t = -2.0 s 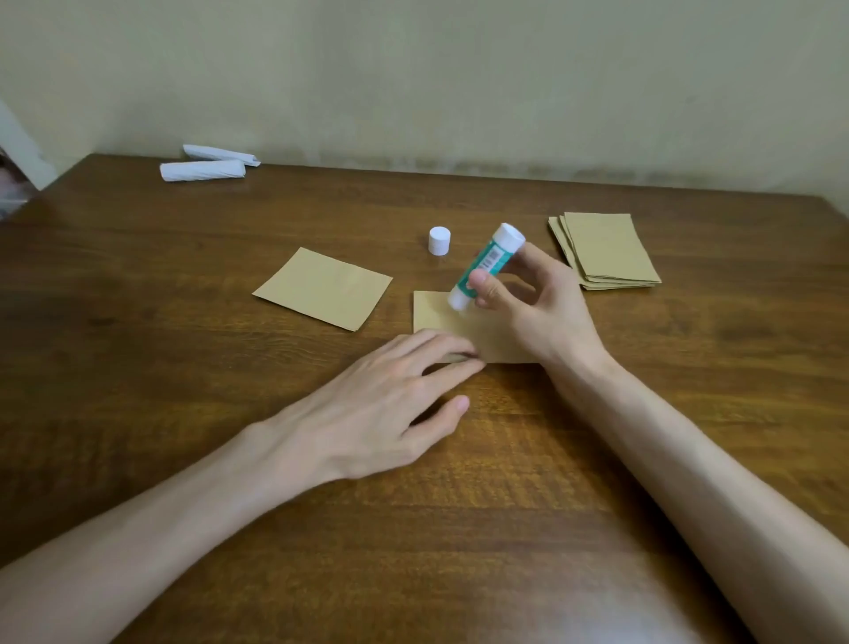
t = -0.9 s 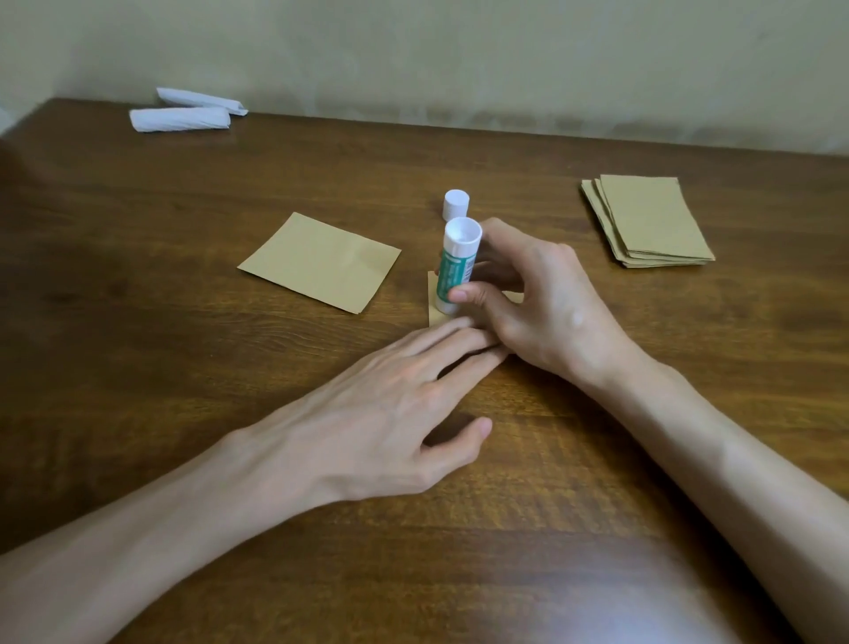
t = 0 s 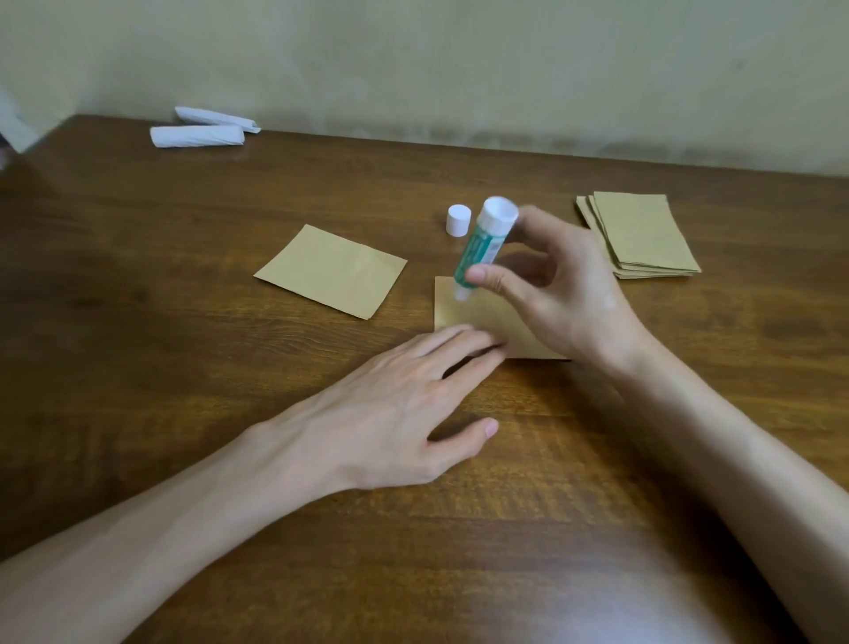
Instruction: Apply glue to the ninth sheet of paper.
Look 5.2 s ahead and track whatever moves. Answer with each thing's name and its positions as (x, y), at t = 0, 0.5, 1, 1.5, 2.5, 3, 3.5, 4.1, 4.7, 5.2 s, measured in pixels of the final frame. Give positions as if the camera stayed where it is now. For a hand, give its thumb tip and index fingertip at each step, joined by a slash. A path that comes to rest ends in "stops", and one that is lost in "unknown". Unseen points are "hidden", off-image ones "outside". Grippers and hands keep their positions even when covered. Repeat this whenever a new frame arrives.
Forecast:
green and white glue stick: (483, 247) (454, 268) (485, 230) (480, 273) (498, 247) (485, 277) (492, 258) (532, 221) (493, 275) (491, 268)
brown paper sheet: (495, 317) (476, 318) (498, 319) (493, 320) (496, 319) (491, 322) stops
right hand: (472, 262)/(482, 234) (452, 285)/(460, 269) (472, 251)/(481, 222) (474, 291)/(480, 268) (484, 272)/(482, 240) (478, 295)/(475, 268) (496, 276)/(496, 257) (514, 236)/(528, 219) (484, 292)/(496, 277) (480, 288)/(493, 269)

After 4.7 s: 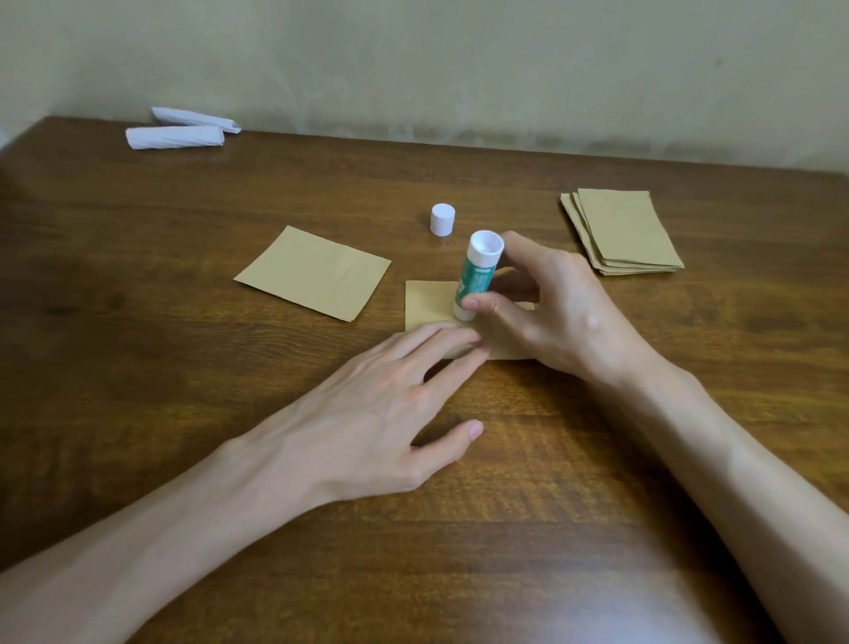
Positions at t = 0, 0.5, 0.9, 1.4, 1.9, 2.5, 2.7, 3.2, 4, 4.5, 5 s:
green and white glue stick: (476, 275) (475, 268) (470, 254) (500, 228) (468, 279) (485, 276) (479, 275) (474, 261) (500, 238) (461, 255) (485, 262)
brown paper sheet: (471, 321) (472, 321) (470, 320) (470, 319) (462, 316) (463, 320) (463, 320) (463, 319) (463, 317) (461, 318) (455, 315)
right hand: (468, 292)/(479, 276) (464, 288)/(476, 268) (460, 275)/(469, 251) (486, 247)/(499, 234) (454, 306)/(460, 279) (476, 301)/(475, 279) (464, 302)/(475, 273) (459, 285)/(474, 262) (478, 261)/(495, 235) (457, 276)/(456, 247) (472, 280)/(481, 258)

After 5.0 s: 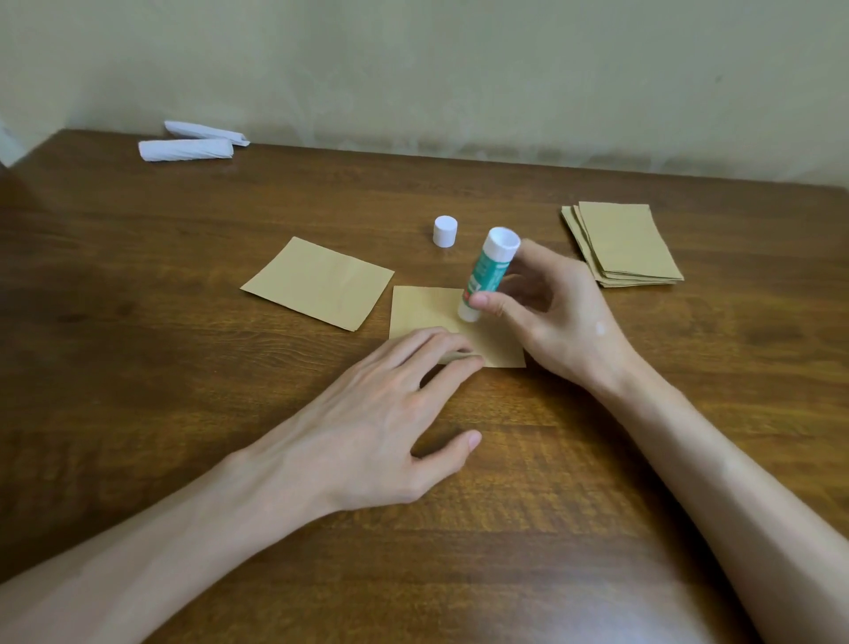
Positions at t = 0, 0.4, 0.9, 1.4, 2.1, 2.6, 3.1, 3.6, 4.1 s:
green and white glue stick: (487, 274) (483, 282) (479, 282) (474, 269) (500, 264) (486, 286) (485, 282) (479, 263) (531, 228)
right hand: (474, 291)/(483, 270) (466, 299)/(473, 280) (474, 303)/(475, 282) (461, 290)/(469, 265) (481, 282)/(491, 262) (474, 309)/(481, 285) (471, 309)/(480, 282) (464, 289)/(476, 263) (509, 246)/(521, 231)

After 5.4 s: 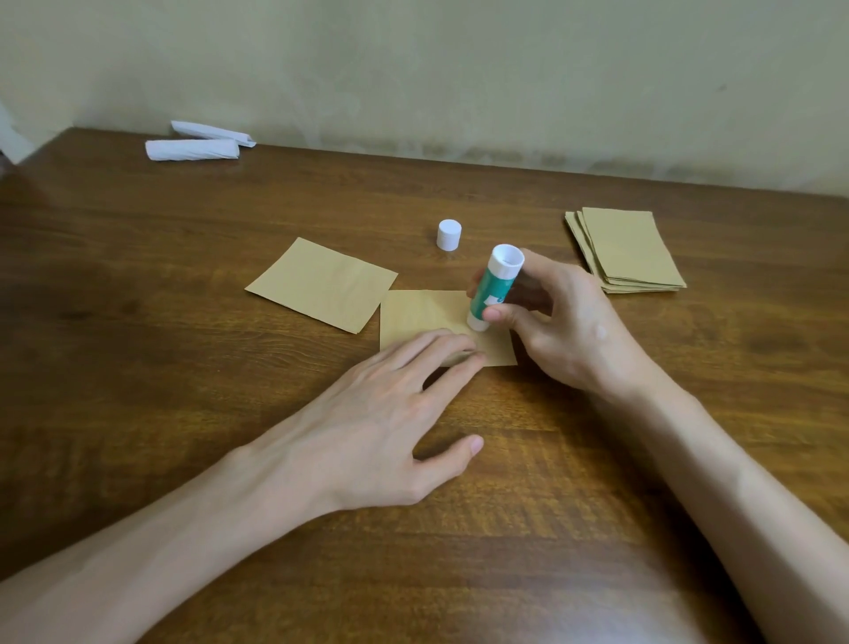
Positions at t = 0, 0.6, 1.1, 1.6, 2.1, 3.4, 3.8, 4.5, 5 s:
green and white glue stick: (494, 287) (476, 264) (500, 245) (493, 288) (501, 289) (492, 258) (511, 273) (508, 289) (515, 286)
right hand: (484, 307)/(484, 290) (459, 282)/(469, 254) (479, 260)/(495, 249) (484, 309)/(480, 296) (487, 311)/(492, 297) (477, 279)/(488, 263) (496, 295)/(497, 278) (496, 317)/(501, 305) (502, 315)/(509, 301)

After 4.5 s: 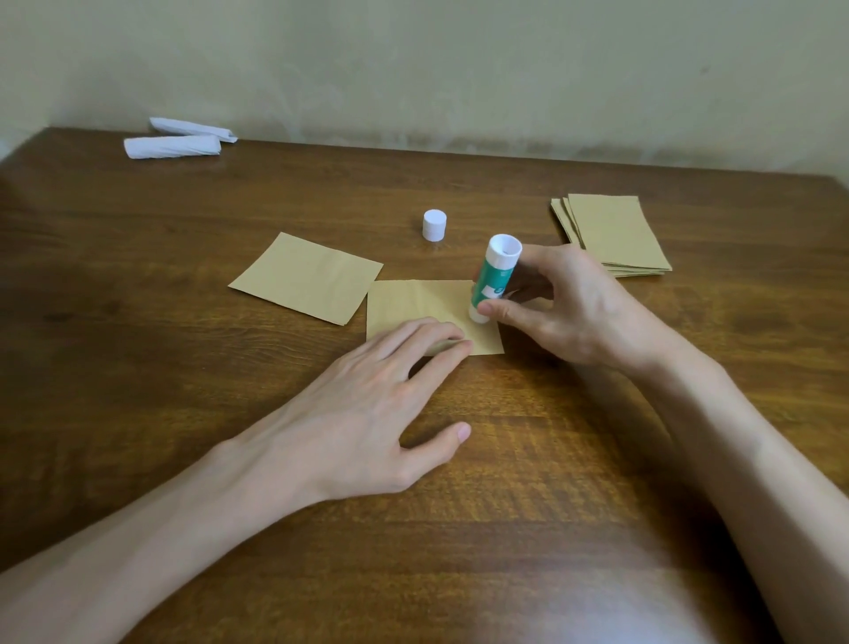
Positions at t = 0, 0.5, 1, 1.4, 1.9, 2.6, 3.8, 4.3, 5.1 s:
green and white glue stick: (492, 277) (500, 274) (492, 249) (518, 236) (491, 271) (484, 254) (493, 281) (491, 280) (483, 243)
right hand: (481, 306)/(486, 294) (488, 304)/(494, 289) (478, 269)/(488, 252) (498, 254)/(506, 234) (483, 292)/(476, 263) (472, 273)/(477, 250) (490, 303)/(487, 289) (473, 308)/(487, 278) (469, 258)/(480, 240)

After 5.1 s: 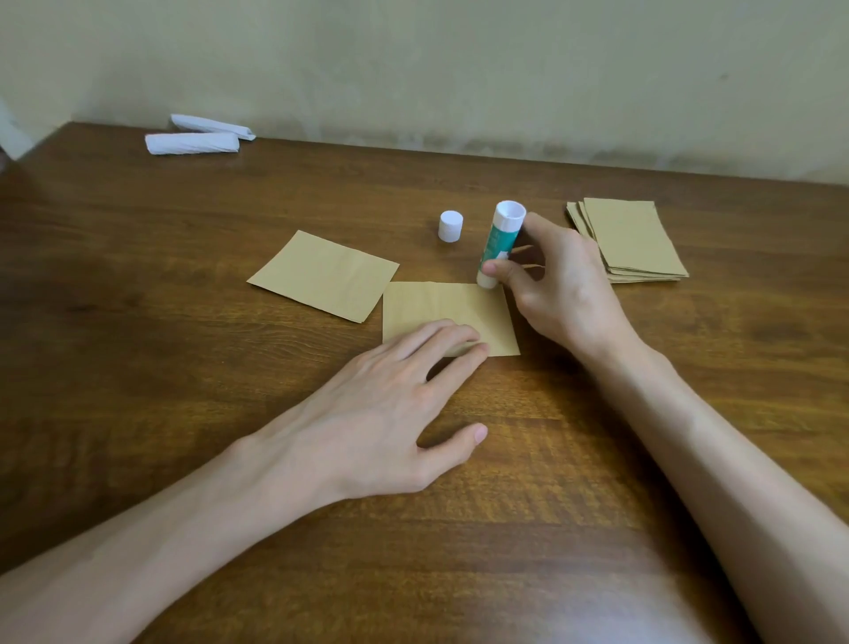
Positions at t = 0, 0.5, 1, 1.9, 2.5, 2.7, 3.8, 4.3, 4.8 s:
green and white glue stick: (500, 244) (479, 276) (476, 271) (476, 264) (471, 275) (468, 275) (465, 270) (457, 267) (464, 243)
right hand: (487, 260)/(498, 241) (466, 300)/(473, 273) (463, 296)/(468, 267) (463, 290)/(461, 261) (471, 295)/(458, 274) (455, 295)/(464, 267) (455, 289)/(456, 265) (455, 284)/(455, 264) (459, 259)/(462, 239)

